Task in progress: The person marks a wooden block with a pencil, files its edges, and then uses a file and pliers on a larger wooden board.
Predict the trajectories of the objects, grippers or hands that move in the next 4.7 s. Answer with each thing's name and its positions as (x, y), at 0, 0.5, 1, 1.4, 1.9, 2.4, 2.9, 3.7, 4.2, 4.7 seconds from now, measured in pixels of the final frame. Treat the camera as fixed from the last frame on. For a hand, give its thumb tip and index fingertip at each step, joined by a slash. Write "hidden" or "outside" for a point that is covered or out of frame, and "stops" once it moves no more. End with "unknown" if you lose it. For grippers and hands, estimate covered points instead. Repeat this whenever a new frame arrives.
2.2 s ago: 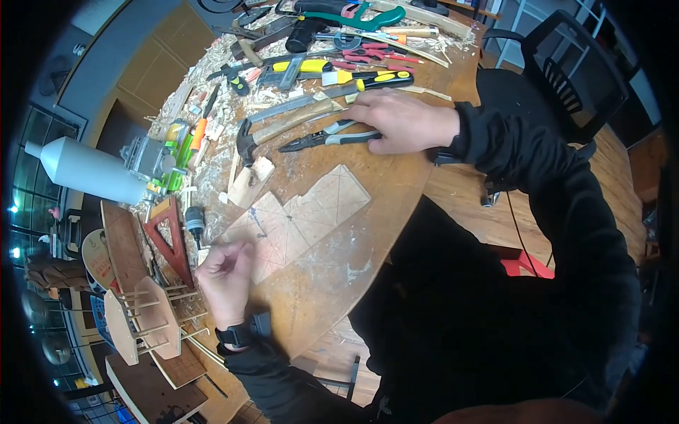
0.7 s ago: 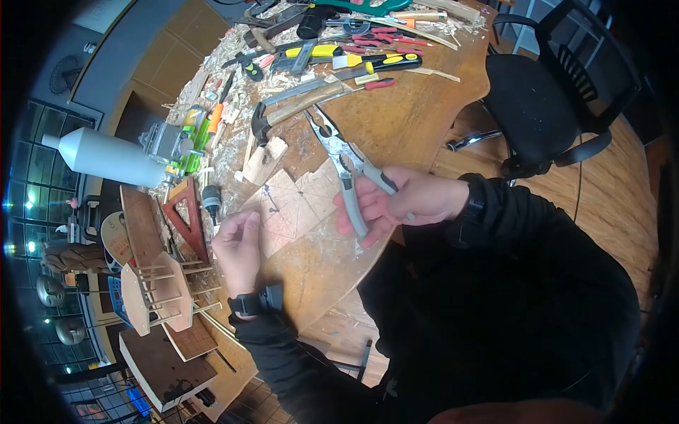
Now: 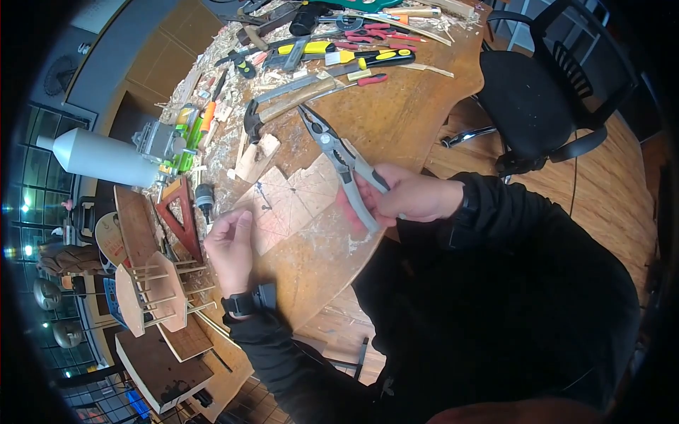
grey-handled long-nose pliers: (341, 157) (343, 156) (328, 175) (315, 187) (319, 180) (326, 170) (323, 173) (335, 183) stops
right hand: (377, 220)/(342, 207) (377, 215)/(343, 203) (370, 203)/(334, 172) (376, 162)/(325, 133) (375, 155)/(330, 129) (385, 149)/(338, 121) (380, 149)/(340, 122) (375, 151)/(350, 144) (371, 153)/(346, 142) (373, 159)/(346, 141)

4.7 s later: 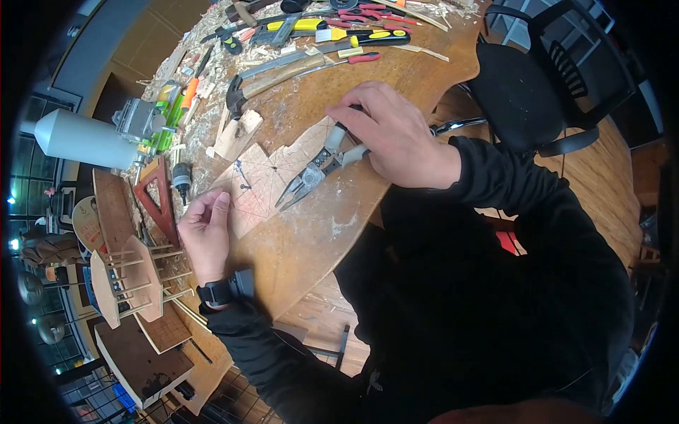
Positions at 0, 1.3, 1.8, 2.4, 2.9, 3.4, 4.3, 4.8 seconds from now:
grey-handled long-nose pliers: (324, 165) (331, 155) (330, 155) (329, 154) (329, 154) (330, 154) (347, 119) (351, 117)
right hand: (362, 137)/(335, 115) (372, 134)/(341, 114) (372, 133)/(341, 114) (374, 134)/(341, 113) (374, 135)/(341, 114) (371, 133)/(345, 117) (381, 120)/(364, 95) (374, 120)/(369, 95)

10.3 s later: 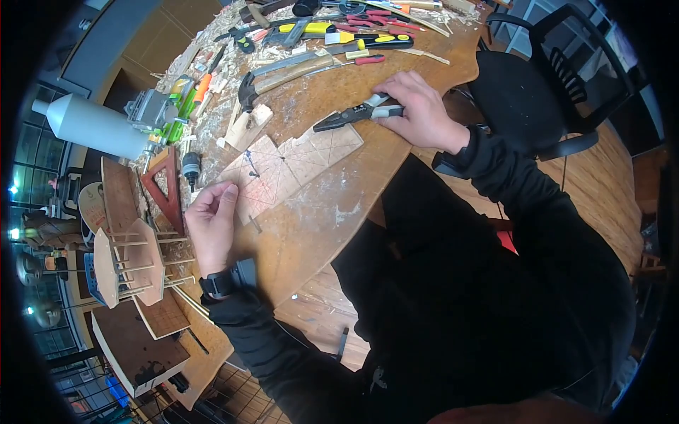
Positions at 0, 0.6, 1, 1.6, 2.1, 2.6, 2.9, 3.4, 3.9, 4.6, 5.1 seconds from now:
grey-handled long-nose pliers: (361, 111) (360, 111) (359, 112) (359, 112) (359, 112) (359, 113) (363, 119) (370, 135) (371, 134) (348, 111) (345, 92)
right hand: (383, 116)/(378, 91) (382, 116)/(378, 92) (381, 116)/(378, 93) (379, 115)/(377, 92) (381, 116)/(377, 92) (380, 115)/(378, 92) (386, 121)/(375, 94) (388, 138)/(372, 113) (388, 137)/(374, 111) (367, 119)/(370, 91) (360, 98)/(367, 67)

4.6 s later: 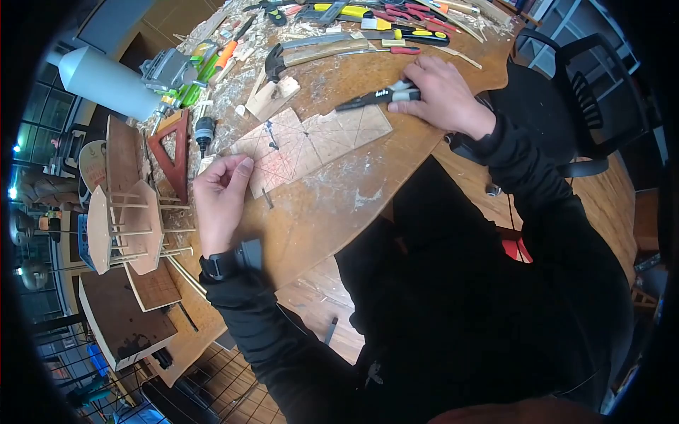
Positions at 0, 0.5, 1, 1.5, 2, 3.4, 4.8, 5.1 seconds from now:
grey-handled long-nose pliers: (380, 96) (378, 77) (386, 77) stops
thin file with red handle: (386, 50) (386, 50) (386, 50) (386, 50) (412, 47) (379, 130) (379, 132) (392, 156)
notched wooden board with pencil lines: (310, 142) (310, 142) (310, 142) (310, 142) (310, 142) (313, 144) (310, 143) (319, 155)
left hand: (248, 161)/(249, 158) (264, 167)/(255, 159) (271, 178)/(255, 161) (270, 177)/(255, 161) (276, 181)/(263, 163) (281, 179)/(258, 143) (264, 166)/(251, 147) (277, 178)/(258, 151)
right hand: (397, 108)/(404, 81) (393, 85)/(403, 57) (462, 35)/(464, 32) (416, 50)/(415, 47) (428, 58)/(423, 51) (406, 148)/(394, 133) (407, 155)/(409, 155) (420, 184)/(425, 180)

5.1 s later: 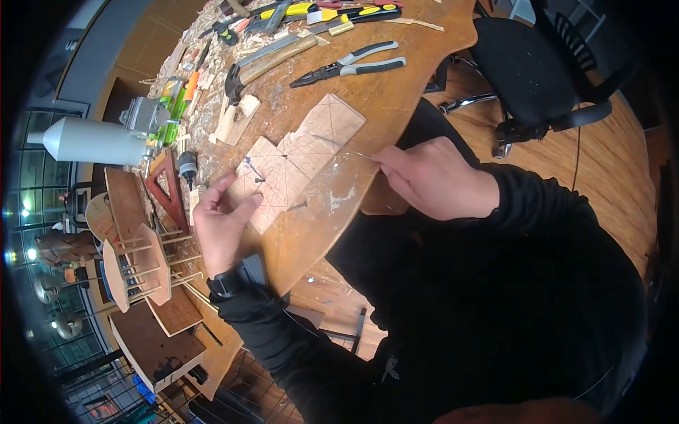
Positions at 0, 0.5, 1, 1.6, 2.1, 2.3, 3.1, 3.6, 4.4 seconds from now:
thin file with red handle: (354, 152) (359, 157) (351, 155) (348, 158) (344, 150) (357, 155) (360, 154) (404, 178) (342, 152)
left hand: (255, 196)/(234, 174) (260, 201)/(241, 177) (258, 203)/(245, 176) (262, 203)/(246, 174) (263, 204)/(251, 174) (263, 204)/(252, 176) (261, 206)/(244, 167) (267, 202)/(224, 177) (273, 180)/(266, 178)
right hand: (390, 174)/(394, 169) (402, 196)/(381, 165) (395, 192)/(377, 165) (398, 190)/(368, 164) (392, 187)/(366, 160) (401, 188)/(373, 158) (405, 187)/(379, 149) (431, 201)/(414, 177) (377, 173)/(360, 156)

